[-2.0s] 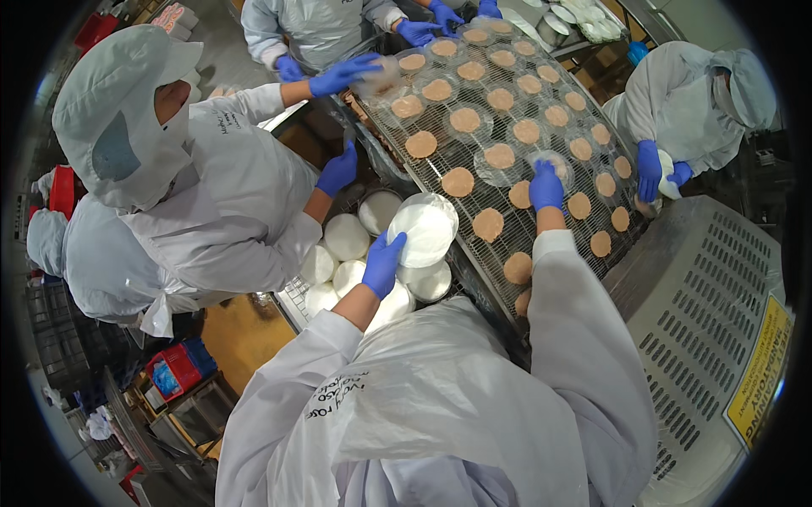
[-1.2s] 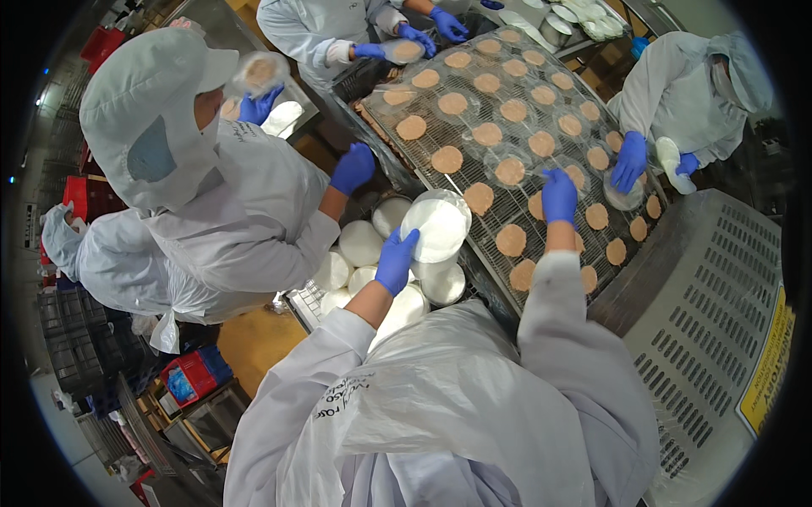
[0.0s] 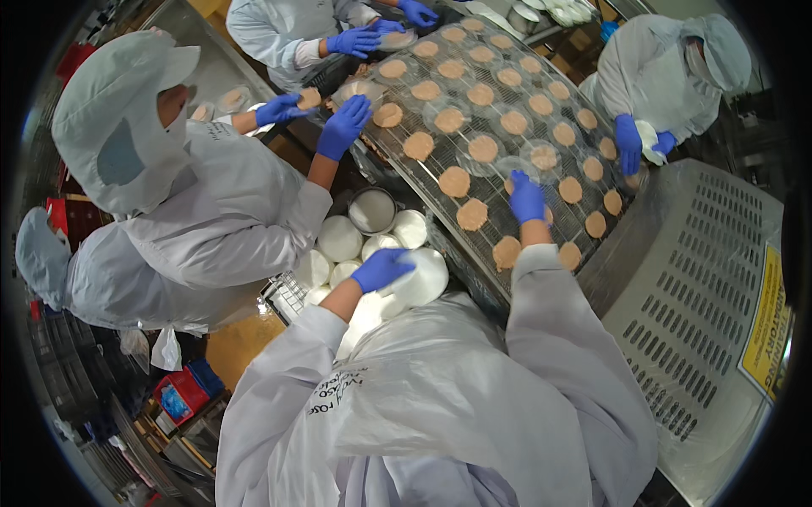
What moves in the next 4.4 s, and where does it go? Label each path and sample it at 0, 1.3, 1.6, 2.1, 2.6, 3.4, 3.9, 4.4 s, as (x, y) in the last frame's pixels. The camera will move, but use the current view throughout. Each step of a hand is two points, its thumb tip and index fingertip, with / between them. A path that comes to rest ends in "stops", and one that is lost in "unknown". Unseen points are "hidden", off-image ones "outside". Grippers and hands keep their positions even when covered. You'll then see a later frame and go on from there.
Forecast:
stack of round white plastic sheets: (416, 276) (461, 214) (460, 204) (459, 198) (463, 197) (481, 206) (470, 185) (494, 216)
left hand: (411, 266)/(412, 258) (444, 209)/(443, 202) (443, 207)/(439, 197) (446, 203)/(440, 193) (452, 201)/(446, 195) (467, 204)/(460, 202) (458, 190)/(452, 186) (481, 218)/(477, 213)
right hand: (509, 186)/(510, 173) (530, 146)/(529, 134) (533, 164)/(523, 150) (532, 158)/(525, 123) (502, 175)/(494, 171) (538, 138)/(534, 138) (489, 162)/(483, 157) (571, 143)/(572, 137)

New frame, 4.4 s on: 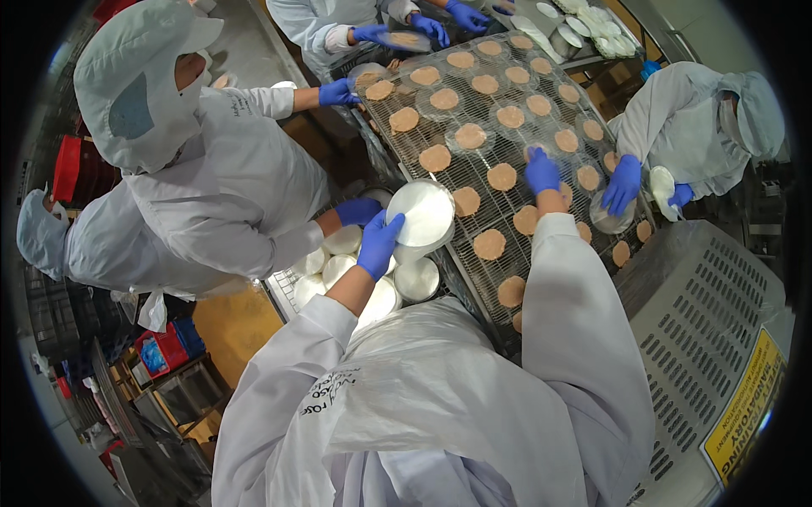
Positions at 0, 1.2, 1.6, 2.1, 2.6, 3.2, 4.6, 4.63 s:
stack of round white plastic sheets: (420, 215) (429, 222) (413, 246) (415, 239) (417, 271) (428, 303) (460, 306) (456, 307)
clear round plastic sheet: hidden hidden hidden hidden hidden hidden (519, 248) (504, 241)
left hand: (403, 216)/(404, 211) (411, 221)/(412, 214) (396, 240)/(398, 234) (399, 239)/(400, 232) (397, 271)/(399, 264) (407, 301)/(410, 291) (442, 299)/(440, 293) (440, 299)/(438, 293)
right hand: (533, 152)/(536, 146) (441, 198)/(440, 187) (568, 173)/(569, 164) (443, 219)/(440, 205) (557, 215)/(558, 202) (584, 250)/(585, 239) (514, 251)/(512, 241) (509, 253)/(506, 243)

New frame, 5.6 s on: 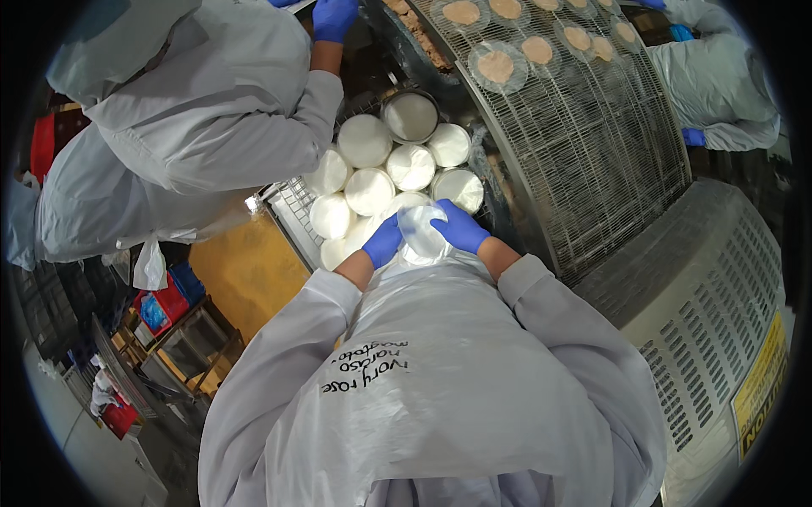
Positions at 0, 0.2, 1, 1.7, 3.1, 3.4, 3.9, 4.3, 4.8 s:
stack of round white plastic sheets: (422, 229) (423, 237) (407, 251) stops
left hand: (415, 222)/(421, 211) (401, 211)/(415, 207) (358, 216)/(333, 197) (407, 162)/(405, 166) (458, 207)/(461, 187) (455, 195)/(435, 166) (431, 160)/(408, 138) (368, 213)/(356, 199) (341, 228)/(335, 215)
right hand: (431, 224)/(434, 203) (431, 230)/(432, 215) (428, 200)/(444, 160) (414, 191)/(409, 175) (433, 69)/(382, 103) (413, 74)/(354, 113) (377, 128)/(368, 135) (328, 223)/(333, 204) (359, 237)/(364, 219)

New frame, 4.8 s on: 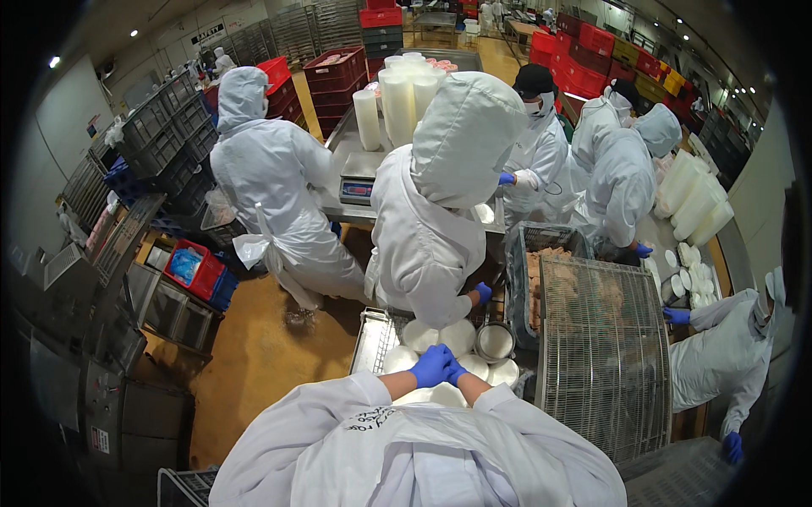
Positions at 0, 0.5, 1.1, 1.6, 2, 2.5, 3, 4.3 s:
left hand: (453, 371)/(453, 365) (461, 358)/(457, 352) (472, 382)/(464, 396) (513, 389)/(504, 391) (441, 366)/(439, 374) (297, 439)/(297, 450) (306, 466)/(299, 466) (222, 375)/(222, 375)
right hand: (443, 380)/(446, 375) (443, 383)/(446, 380) (424, 401)/(423, 389) (461, 410)/(466, 400) (457, 378)/(453, 378) (466, 397)/(468, 395) (375, 361)/(379, 362) (359, 387)/(364, 377)

